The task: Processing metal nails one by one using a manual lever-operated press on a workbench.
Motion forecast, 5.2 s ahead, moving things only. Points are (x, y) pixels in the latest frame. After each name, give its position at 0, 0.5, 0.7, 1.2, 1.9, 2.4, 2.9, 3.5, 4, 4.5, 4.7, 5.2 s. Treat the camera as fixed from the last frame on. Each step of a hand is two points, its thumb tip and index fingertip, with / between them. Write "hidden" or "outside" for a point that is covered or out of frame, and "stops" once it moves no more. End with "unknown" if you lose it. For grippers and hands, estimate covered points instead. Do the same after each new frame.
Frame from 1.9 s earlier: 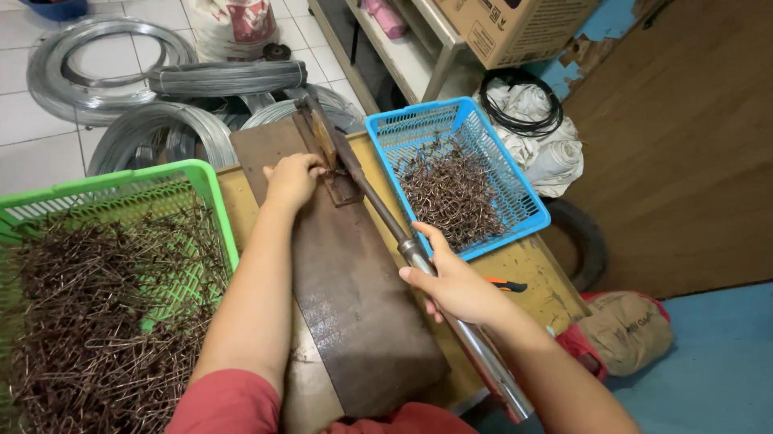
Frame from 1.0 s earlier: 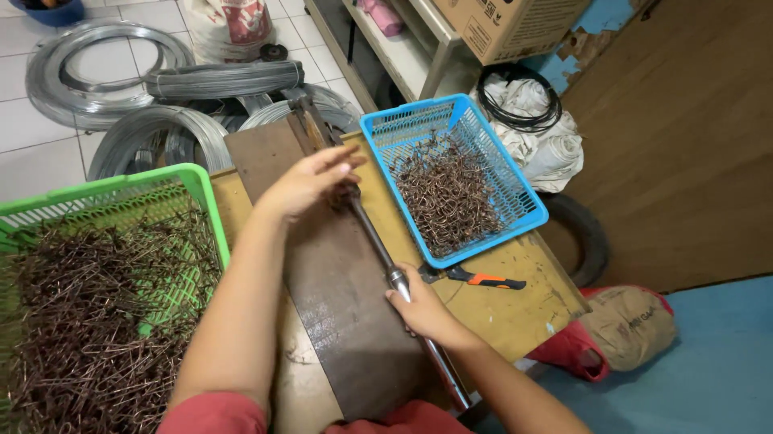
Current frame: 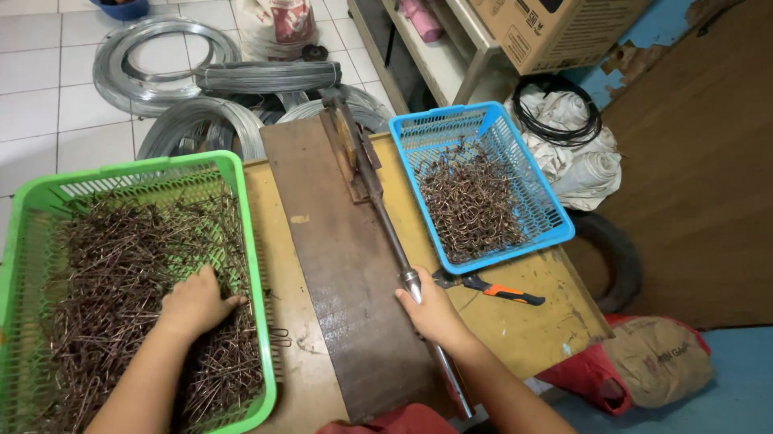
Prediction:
steel press lever with chrome handle: (409, 277) (412, 278) (412, 278) (413, 277) (413, 277) (428, 221) (425, 218) (423, 250) (420, 265) (422, 263) (420, 259) (415, 270)
thin copper-colored nail: hidden hidden hidden (209, 247) (209, 242) (284, 193) (336, 168) (347, 169) stops
left hand: (241, 298)/(208, 283) (220, 276)/(209, 273) (187, 251)/(185, 247) (213, 268)/(208, 246) (213, 250)/(199, 236) (271, 195)/(266, 186) (323, 164)/(316, 166) (341, 159)/(334, 163) (347, 156)/(340, 161) (341, 168)/(340, 173) stops
right hand: (398, 294)/(405, 271) (398, 294)/(405, 274) (400, 292)/(406, 274) (403, 291)/(408, 272) (399, 296)/(409, 257) (420, 236)/(420, 201) (416, 235)/(416, 202) (414, 275)/(418, 238) (414, 287)/(418, 249) (416, 283)/(420, 249) (415, 280)/(420, 245) (409, 284)/(414, 253)

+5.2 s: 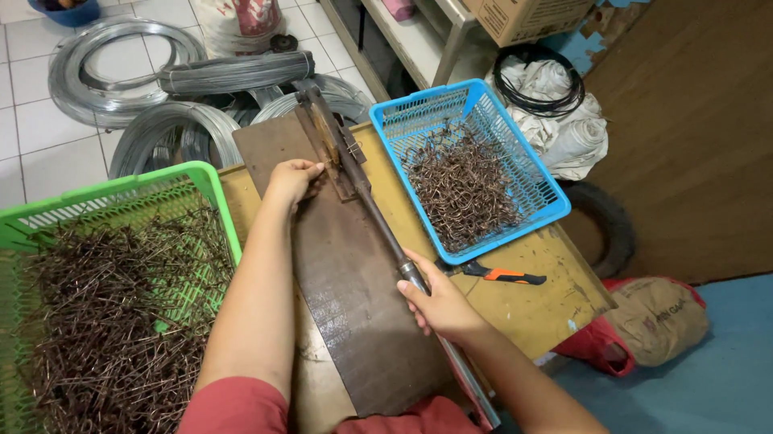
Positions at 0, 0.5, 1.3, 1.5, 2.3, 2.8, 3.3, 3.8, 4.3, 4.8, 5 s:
steel press lever with chrome handle: (407, 269) (406, 267) (408, 271) (408, 272) (411, 270) (410, 272) (411, 275) (413, 247) (420, 258) (408, 271) (408, 273)
thin copper-colored nail: (331, 166) hidden hidden hidden hidden hidden (334, 163) (332, 169) (351, 193) (363, 217) (414, 173)
left hand: (324, 166)/(323, 170) (404, 179)/(401, 147) (444, 244)/(457, 209) (440, 245)/(457, 208) (444, 243)/(460, 203) (362, 177)/(339, 149) (327, 165)/(328, 160) (328, 169)/(329, 164) (342, 200)/(344, 191) (355, 223)/(358, 217) (396, 201)/(402, 180)
right hand: (402, 285)/(404, 251) (399, 282)/(402, 256) (403, 287)/(408, 281) (408, 290)/(410, 284) (409, 286)/(412, 280) (407, 288)/(413, 281) (398, 292)/(405, 268) (407, 271)/(416, 211) (412, 281)/(420, 230) (397, 284)/(401, 250) (399, 287)/(400, 255)

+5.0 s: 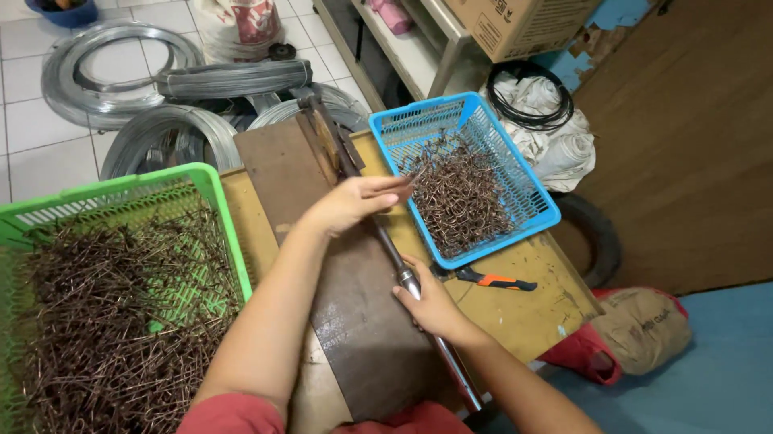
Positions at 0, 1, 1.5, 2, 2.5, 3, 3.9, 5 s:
steel press lever with chrome handle: (405, 275) (407, 274) (407, 273) (406, 270) (407, 270) (407, 271) (406, 275) (413, 213)
thin copper-colored nail: hidden hidden hidden hidden hidden (175, 251) (180, 240) (306, 173)
left hand: (395, 204)/(401, 184) (214, 288)/(175, 254) (229, 296)/(198, 279) (198, 307)/(188, 298) (196, 297)/(191, 289) (176, 259)/(171, 250) (174, 245)/(169, 239) (290, 167)/(294, 169)
right hand: (395, 288)/(398, 257) (397, 290)/(402, 258) (398, 289)/(401, 261) (398, 289)/(399, 261) (397, 286)/(401, 257) (396, 285)/(403, 257) (395, 290)/(400, 261) (407, 237)/(404, 190)

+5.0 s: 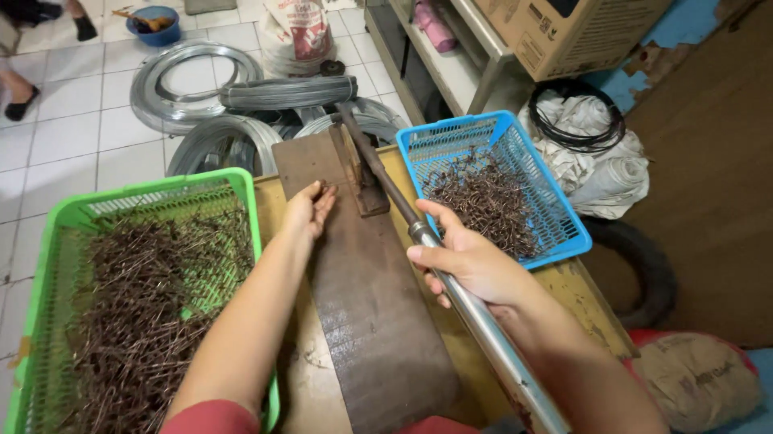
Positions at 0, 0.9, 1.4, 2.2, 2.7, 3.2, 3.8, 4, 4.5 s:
steel press lever with chrome handle: (420, 231) (419, 274) (416, 287) (413, 280) (417, 284) stops
thin copper-colored nail: (335, 186) (357, 187) (359, 187) hidden hidden hidden hidden hidden (358, 180)
left hand: (320, 180)/(324, 182) (348, 179)/(347, 183) (352, 177)/(351, 183) (449, 234)/(447, 190) (448, 247)/(455, 212) (444, 248)/(454, 213) (451, 250)/(459, 205) (457, 251)/(459, 203) (352, 181)/(350, 175)
right hand: (410, 255)/(415, 209) (412, 294)/(417, 257) (406, 302)/(413, 267) (404, 295)/(415, 264) (399, 303)/(415, 299) (414, 307)/(418, 302) (420, 306)/(422, 301) (418, 304)/(420, 299) (408, 303)/(419, 300)

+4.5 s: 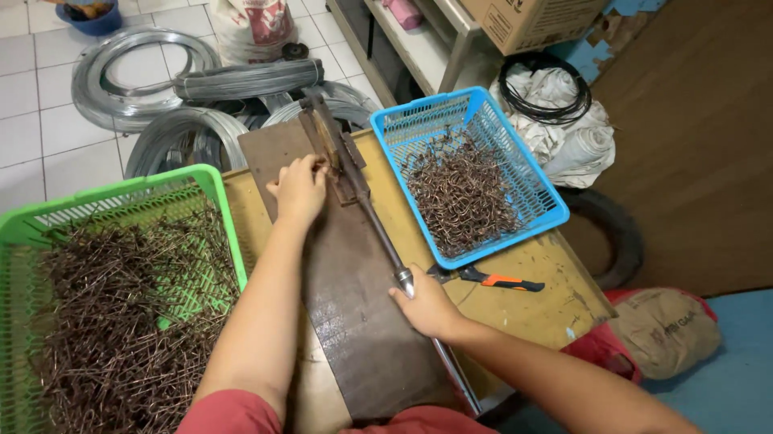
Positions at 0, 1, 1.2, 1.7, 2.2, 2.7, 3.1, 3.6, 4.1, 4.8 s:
steel press lever with chrome handle: (403, 276) (406, 236) (409, 237) (404, 275) stops
thin copper-colored nail: (331, 169) (334, 173) (346, 198) (348, 178) (405, 186) hidden hidden hidden hidden hidden
left hand: (325, 171)/(322, 164) (325, 174)/(327, 172) (337, 196)/(342, 192) (339, 188)/(342, 179) (397, 195)/(408, 187) (309, 179)/(312, 173) (215, 280)/(182, 245) (223, 295)/(207, 283) (191, 310)/(193, 289) (192, 274)/(124, 258)
right hand: (394, 291)/(404, 287) (396, 250)/(408, 214) (396, 257)/(407, 214) (395, 291)/(398, 251) stops

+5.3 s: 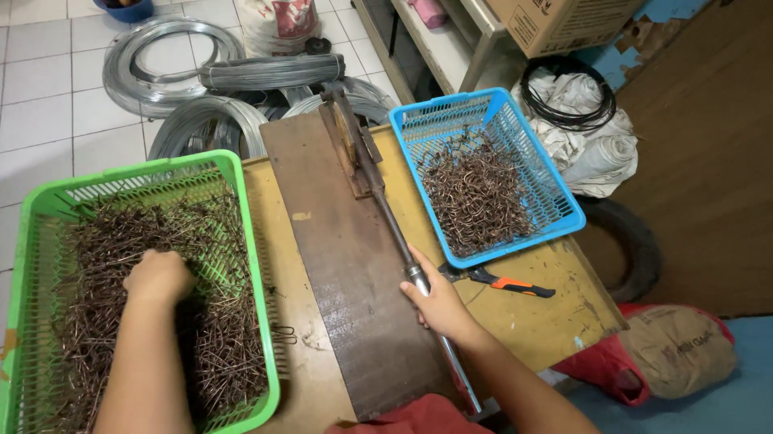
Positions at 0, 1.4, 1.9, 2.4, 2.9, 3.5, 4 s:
steel press lever with chrome handle: (414, 271) (418, 270) (419, 269) (418, 269) (422, 271) (423, 233) (420, 244)
thin copper-colored nail: hidden hidden hidden (200, 222) (204, 230) (332, 171) (350, 153)
left hand: (185, 278)/(174, 268) (220, 275)/(200, 252) (195, 245)/(202, 243) (197, 224)/(208, 221) (202, 229)/(204, 222) (334, 171)/(333, 169) (348, 159)/(350, 154)
right hand: (403, 285)/(407, 245) (407, 285)/(414, 242) (408, 284)/(415, 242) (406, 284)/(414, 240) (410, 285)/(417, 247) (416, 258)/(421, 207) (412, 273)/(420, 221)

